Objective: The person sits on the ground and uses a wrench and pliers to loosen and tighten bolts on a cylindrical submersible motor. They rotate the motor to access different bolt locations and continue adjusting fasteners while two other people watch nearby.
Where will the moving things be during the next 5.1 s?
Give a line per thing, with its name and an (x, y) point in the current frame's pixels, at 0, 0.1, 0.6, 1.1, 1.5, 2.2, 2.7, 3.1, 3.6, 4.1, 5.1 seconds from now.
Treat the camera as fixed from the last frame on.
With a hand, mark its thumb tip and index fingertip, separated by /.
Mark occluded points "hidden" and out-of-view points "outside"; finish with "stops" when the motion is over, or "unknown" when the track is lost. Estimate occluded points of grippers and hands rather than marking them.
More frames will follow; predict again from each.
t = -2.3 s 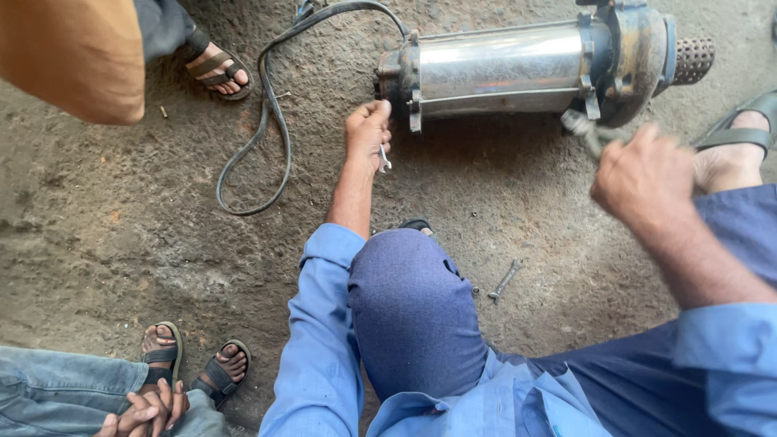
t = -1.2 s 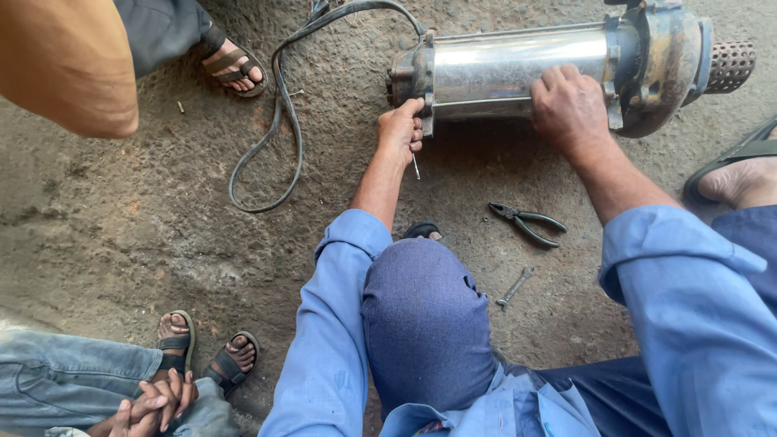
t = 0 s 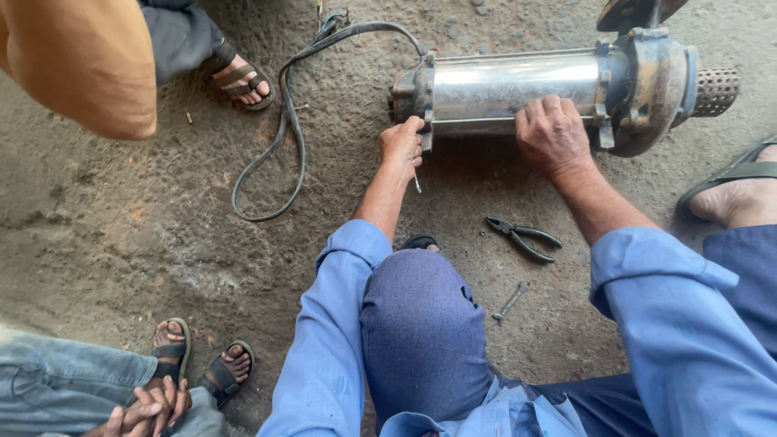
right hand: (529, 116)/(536, 123) (526, 118)/(534, 121) (518, 116)/(524, 119) (512, 112)/(519, 114) (538, 121)/(542, 122) (537, 127)/(542, 128) (515, 125)/(522, 127) (513, 123)/(518, 118) (513, 117)/(514, 120) stops

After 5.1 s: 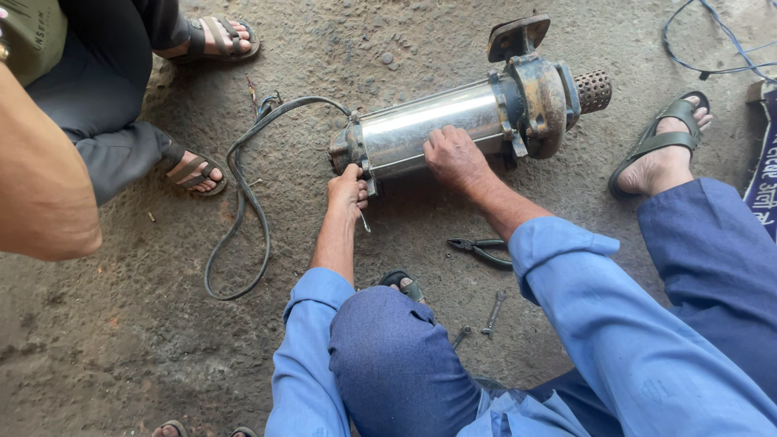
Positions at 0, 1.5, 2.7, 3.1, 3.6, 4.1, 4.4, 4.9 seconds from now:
dark-handled pliers: (481, 249) (485, 254) (542, 113) (540, 114) (547, 130) (534, 100) (540, 121) (542, 109)
right hand: (436, 154)/(439, 155) (497, 270)/(502, 261) (591, 123)/(570, 101) (573, 114)/(575, 110) (566, 134)/(582, 128) (557, 92)/(546, 96) (562, 113)/(571, 113) (569, 116)/(576, 109)

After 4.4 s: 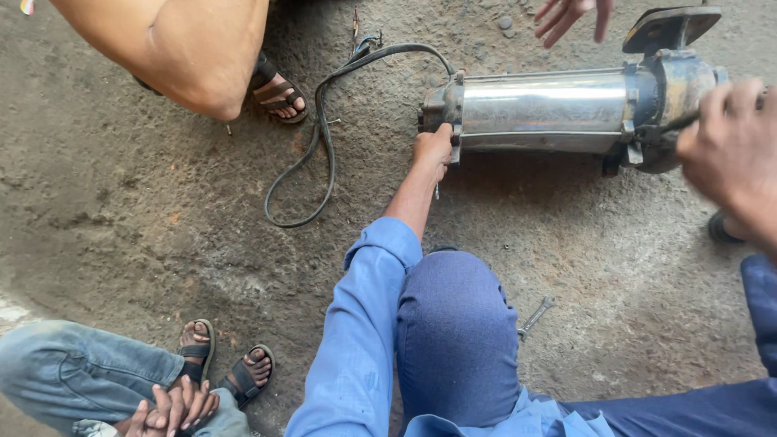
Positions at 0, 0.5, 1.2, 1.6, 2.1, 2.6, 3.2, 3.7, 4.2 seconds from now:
small silver wrench: (437, 180) (440, 181) (437, 182) (408, 207) (419, 155) (435, 156) (430, 119) (428, 146) (439, 154)
dark-handled pliers: (674, 129) (680, 115) (663, 148) (670, 138) (669, 134) (669, 133) (671, 140) (676, 136) (669, 123)
left hand: (452, 120)/(451, 138) (447, 128)/(447, 138) (452, 127)/(451, 141) (405, 189)/(410, 185) (418, 161)/(419, 151) (434, 165)/(434, 154) (426, 93)/(431, 102) (423, 149)/(426, 142) (436, 166)/(439, 152)
right hand: (705, 126)/(716, 128) (712, 130)/(722, 125) (706, 161)/(719, 172) (703, 152)/(716, 149) (695, 151)/(720, 133) (697, 142)/(713, 128) (713, 160)/(723, 166) (708, 149)/(723, 151) (718, 114)/(717, 107)

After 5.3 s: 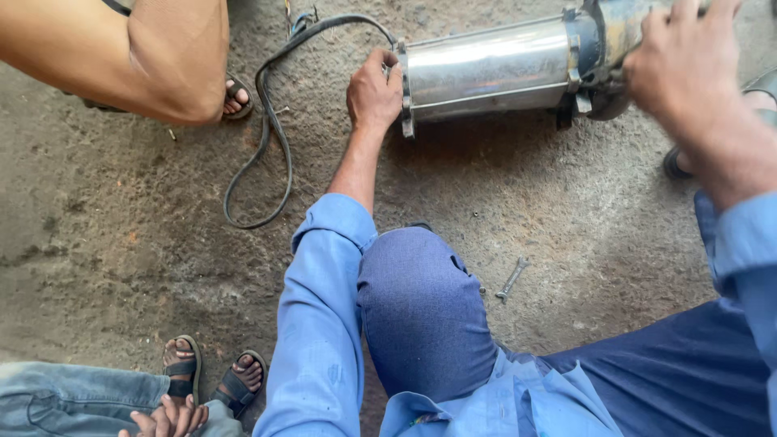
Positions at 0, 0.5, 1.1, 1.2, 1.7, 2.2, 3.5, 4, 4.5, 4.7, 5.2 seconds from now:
small silver wrench: (388, 68) (383, 101) (398, 136) (397, 137) (391, 77) (402, 135) (403, 136) (402, 125) (399, 120) (403, 134) (406, 135)
dark-handled pliers: (617, 78) (632, 83) (618, 59) (616, 58) (616, 95) (632, 63) (623, 56) (619, 80) (608, 130) (527, 193) (513, 199)
left hand: (395, 59)/(391, 59) (397, 95)/(397, 103) (405, 134)/(404, 116) (404, 135)/(405, 116) (404, 76)/(397, 85) (409, 129)/(406, 109) (409, 131)/(405, 112) (409, 116)/(405, 105) (409, 111)/(404, 105) (411, 125)/(406, 109) (412, 131)/(407, 111)
right hand: (650, 63)/(665, 62) (671, 101)/(692, 86) (649, 49)/(666, 36) (643, 49)/(660, 40) (639, 119)/(655, 113) (682, 65)/(701, 57) (668, 50)/(678, 49) (656, 80)/(676, 75) (620, 168)/(640, 156) (536, 200)/(557, 178) (587, 86)/(591, 80)

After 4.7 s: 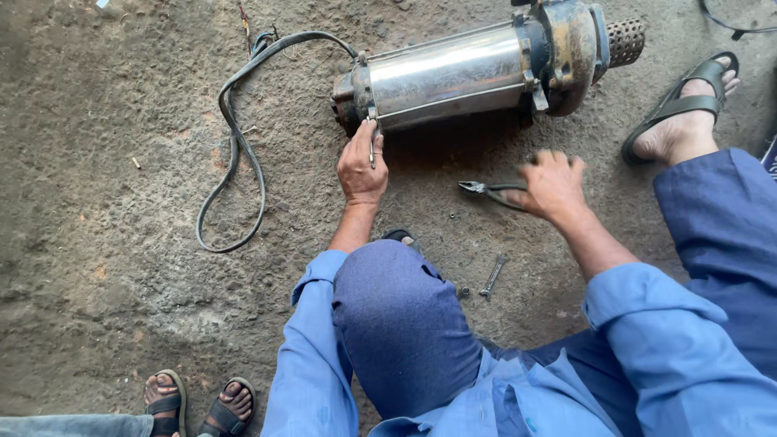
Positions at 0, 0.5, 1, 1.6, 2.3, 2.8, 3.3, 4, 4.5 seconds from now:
small silver wrench: (371, 144) (374, 145) (348, 103) (373, 146) (354, 126) (348, 124) (357, 135) (351, 94) (367, 145)
left hand: (378, 136)/(372, 120) (381, 141)/(373, 122) (361, 97)/(362, 103) (380, 144)/(371, 121) (364, 117)/(364, 112) (362, 110)/(364, 112) (368, 125)/(364, 116) (363, 90)/(357, 96) (375, 148)/(368, 130)
right hand: (506, 198)/(524, 176) (542, 87)/(545, 81) (540, 87)/(549, 85) (535, 91)/(534, 70) (477, 90)/(481, 97) (470, 99)/(472, 99) (464, 97)/(464, 97) (460, 100)/(459, 91) (459, 99)/(463, 101)

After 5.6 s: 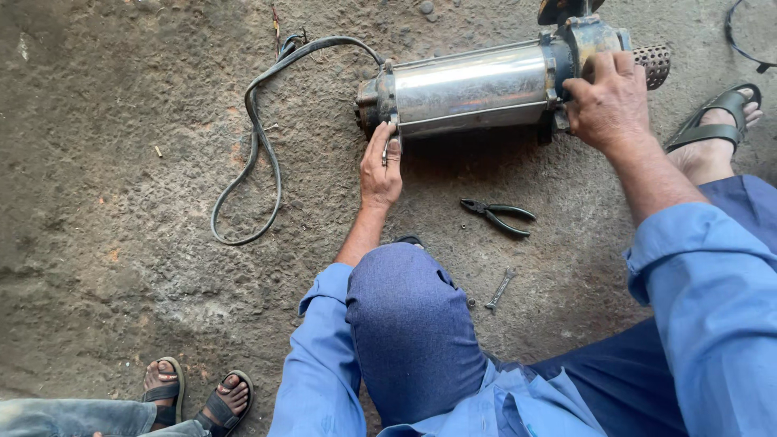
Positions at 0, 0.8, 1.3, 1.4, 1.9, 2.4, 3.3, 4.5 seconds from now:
small silver wrench: (387, 146) (386, 146) (383, 120) (387, 142) (381, 135) (389, 144) (393, 155) (382, 88)
dark-handled pliers: (497, 215) (497, 215) (497, 215) (497, 215) (497, 215) (497, 215) (554, 171) (595, 112)
left hand: (394, 139)/(391, 124) (396, 135)/(393, 122) (398, 109)/(393, 117) (398, 138)/(397, 130) (391, 127)/(393, 128) (398, 140)/(397, 132) (410, 164)/(406, 146) (396, 85)/(386, 102)
right hand: (572, 109)/(572, 94) (565, 109)/(568, 101) (564, 109)/(563, 100) (565, 111)/(562, 98) (566, 108)/(567, 107) (543, 129)/(554, 140) (535, 196)/(536, 202) (620, 121)/(632, 111)

